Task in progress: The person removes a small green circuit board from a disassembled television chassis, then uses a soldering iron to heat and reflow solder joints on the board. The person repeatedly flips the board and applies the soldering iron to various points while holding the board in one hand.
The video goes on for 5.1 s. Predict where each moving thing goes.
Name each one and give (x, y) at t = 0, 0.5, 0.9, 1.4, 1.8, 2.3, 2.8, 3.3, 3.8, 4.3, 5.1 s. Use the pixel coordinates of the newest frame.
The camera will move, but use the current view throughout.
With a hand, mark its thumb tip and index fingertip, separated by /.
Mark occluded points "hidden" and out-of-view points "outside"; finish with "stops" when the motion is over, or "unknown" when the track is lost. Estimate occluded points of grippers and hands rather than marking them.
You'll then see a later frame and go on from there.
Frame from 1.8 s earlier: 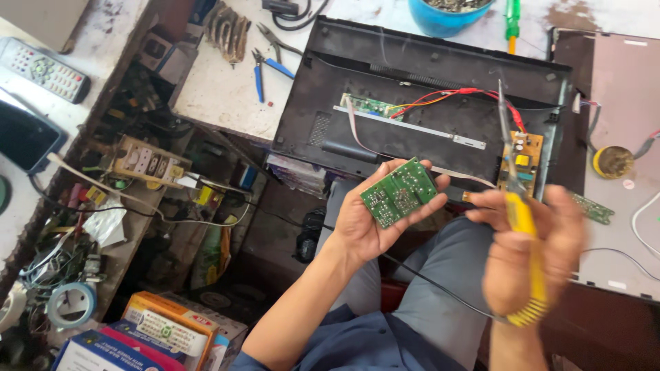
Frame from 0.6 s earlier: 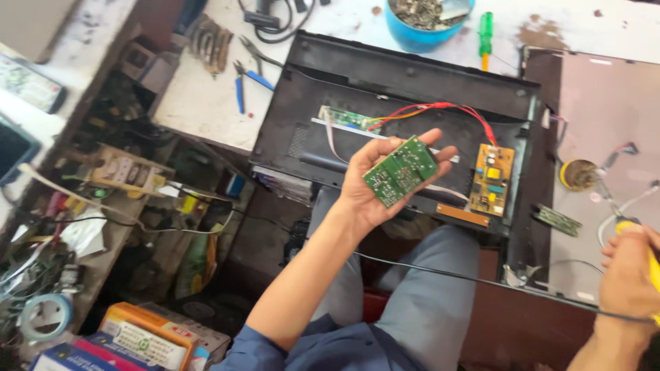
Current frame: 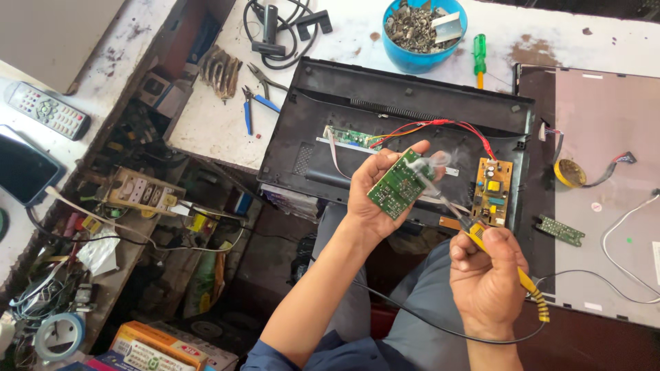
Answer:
yellow soldering iron: (477, 233) (472, 235) (455, 237) (455, 239) (454, 240) (452, 240) (460, 240) (456, 244) (458, 247) (456, 248) (449, 250)
right hand: (498, 234)/(484, 237) (490, 234)/(474, 236) (475, 237)/(464, 230) (476, 238)/(462, 228) (474, 239)/(455, 235) (473, 240)/(456, 239) (481, 241)/(460, 242) (474, 242)/(461, 243) (479, 247)/(462, 245) (476, 246)/(459, 247) (467, 248)/(452, 253)

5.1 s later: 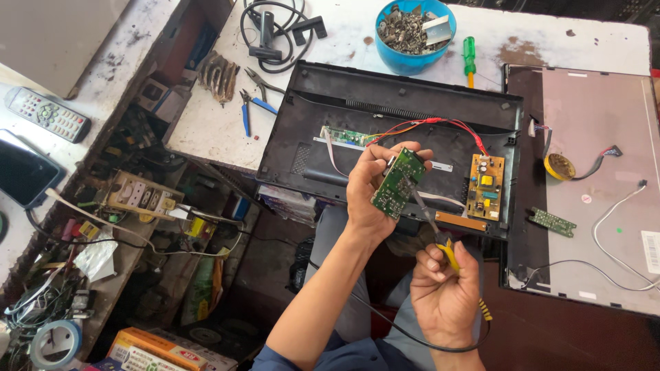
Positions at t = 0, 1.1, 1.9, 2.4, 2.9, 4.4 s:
small green circuit board: (398, 183) (399, 185) (437, 176) (422, 176) stops
yellow soldering iron: (447, 248) (462, 252) (483, 184) (473, 186) (521, 227) (478, 244)
left hand: (384, 164)/(393, 158) (387, 162)/(392, 161) (412, 167)/(417, 158) (404, 174)/(406, 167) (400, 174)/(409, 164) (409, 176)/(412, 165)
right hand: (463, 246)/(449, 251) (483, 254)/(462, 252) (444, 195)/(471, 184) (440, 188)/(459, 176) (531, 241)/(534, 220) (498, 251)/(482, 245)

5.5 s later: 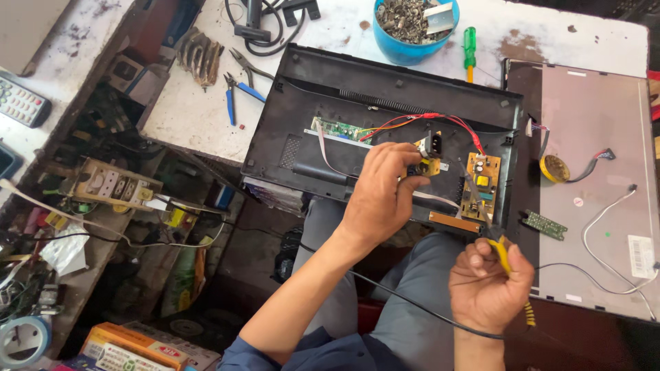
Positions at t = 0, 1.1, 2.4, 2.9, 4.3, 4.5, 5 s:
small green circuit board: (425, 157) (423, 166) (412, 163) (414, 165) (415, 164) (417, 164) (420, 166)
yellow soldering iron: (497, 245) (505, 246) (469, 235) (462, 237) (470, 238) stops
left hand: (419, 179)/(413, 160) (411, 174)/(405, 159) (395, 163)/(397, 155) (398, 165)/(385, 165) (401, 167)/(394, 155) (404, 168)/(397, 157) (406, 169)/(402, 160)
right hand: (518, 251)/(500, 245) (531, 252)/(511, 250) (492, 239)/(475, 233) (483, 238)/(464, 233) (492, 243)/(475, 237) (489, 240)/(473, 234) (487, 240)/(470, 233)

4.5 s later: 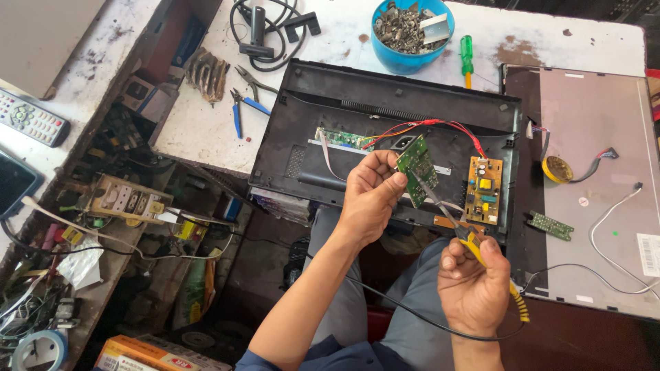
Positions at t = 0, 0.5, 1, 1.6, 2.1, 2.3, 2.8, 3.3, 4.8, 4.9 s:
small green circuit board: (417, 170) (420, 172) (420, 173) (420, 172) (420, 172) (418, 173) (421, 173) (422, 173) (129, 278) (124, 283)
yellow soldering iron: (470, 241) (470, 243) (470, 244) (473, 248) (470, 249) (475, 251) (472, 247) (477, 248) (260, 241) (237, 222)
left hand: (404, 175)/(397, 164) (406, 176)/(401, 167) (408, 177)/(401, 167) (408, 175)/(400, 166) (407, 176)/(398, 168) (407, 176)/(397, 169) (411, 178)/(400, 169) (411, 179)/(399, 171) (78, 281)/(90, 266) (77, 287)/(85, 273)
right hand: (492, 244)/(475, 239) (489, 245)/(472, 238) (490, 245)/(471, 238) (494, 251)/(476, 246) (491, 256)/(475, 251) (497, 259)/(480, 251) (495, 254)/(477, 247) (499, 259)/(483, 251) (252, 257)/(248, 246) (231, 240)/(228, 226)

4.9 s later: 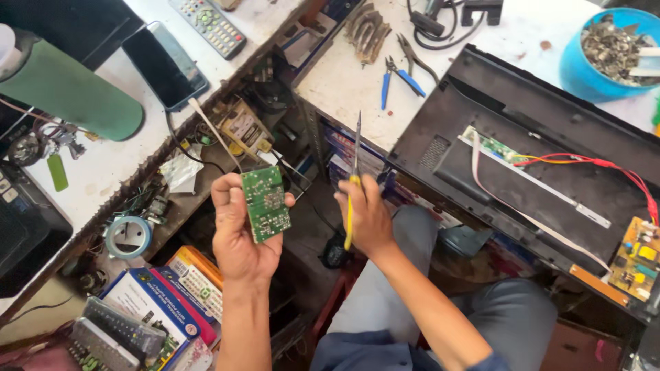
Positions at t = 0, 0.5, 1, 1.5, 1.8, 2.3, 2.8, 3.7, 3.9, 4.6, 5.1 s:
small green circuit board: (266, 204) (353, 175) (467, 183) (517, 190) (515, 186) (514, 188) (519, 186) (525, 188) (524, 187) (529, 187) (530, 189)
yellow soldering iron: (354, 185) (467, 215) (570, 285) (556, 269) (551, 272) (550, 272) (550, 274) (539, 267) (544, 271) (550, 276) (549, 276)
left hand: (232, 192)/(240, 182) (333, 157)/(342, 150) (451, 158)/(458, 156) (503, 165)/(507, 160) (500, 164)/(508, 159) (499, 164)/(507, 159) (504, 159)/(511, 157) (508, 162)/(524, 159) (508, 160)/(523, 159) (509, 159)/(527, 160) (510, 164)/(516, 162)
right hand: (339, 200)/(346, 186) (463, 230)/(470, 216) (602, 305)/(586, 288) (578, 283)/(560, 270) (571, 287)/(560, 270) (567, 286)/(555, 268) (569, 286)/(552, 271) (562, 274)/(542, 262) (566, 282)/(547, 269) (570, 288)/(550, 275) (570, 288)/(549, 275)

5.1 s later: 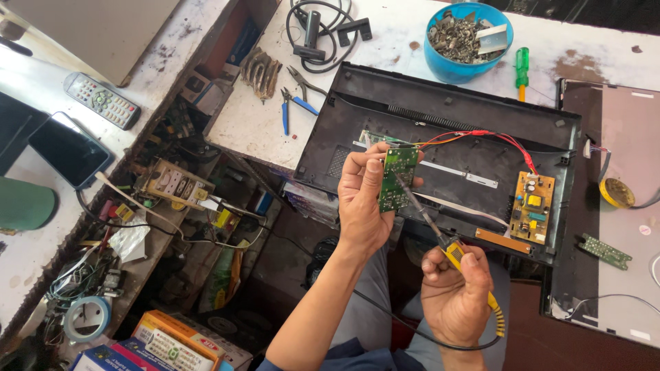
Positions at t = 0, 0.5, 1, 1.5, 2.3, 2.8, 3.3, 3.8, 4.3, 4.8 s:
small green circuit board: (398, 178) (401, 178) (403, 171) (399, 179) (397, 180) (387, 175) (384, 178) (383, 177) (381, 179) (376, 178)
yellow soldering iron: (454, 251) (460, 255) (463, 258) (464, 252) (443, 268) (447, 254) (446, 256) (448, 257) (443, 259) (438, 257)
left hand: (373, 161)/(381, 158) (386, 175)/(388, 160) (408, 188)/(395, 169) (381, 177)/(381, 164) (375, 176)/(376, 164) (374, 184)/(375, 162) (365, 176)/(368, 166) (361, 173)/(361, 165) stops
right hand: (472, 258)/(454, 250) (479, 260)/(460, 252) (482, 259)/(464, 252) (488, 259)/(471, 249) (457, 279)/(453, 263) (469, 258)/(452, 250) (463, 262)/(450, 254) (465, 265)/(454, 253) (460, 265)/(447, 255) (454, 263)/(440, 257)

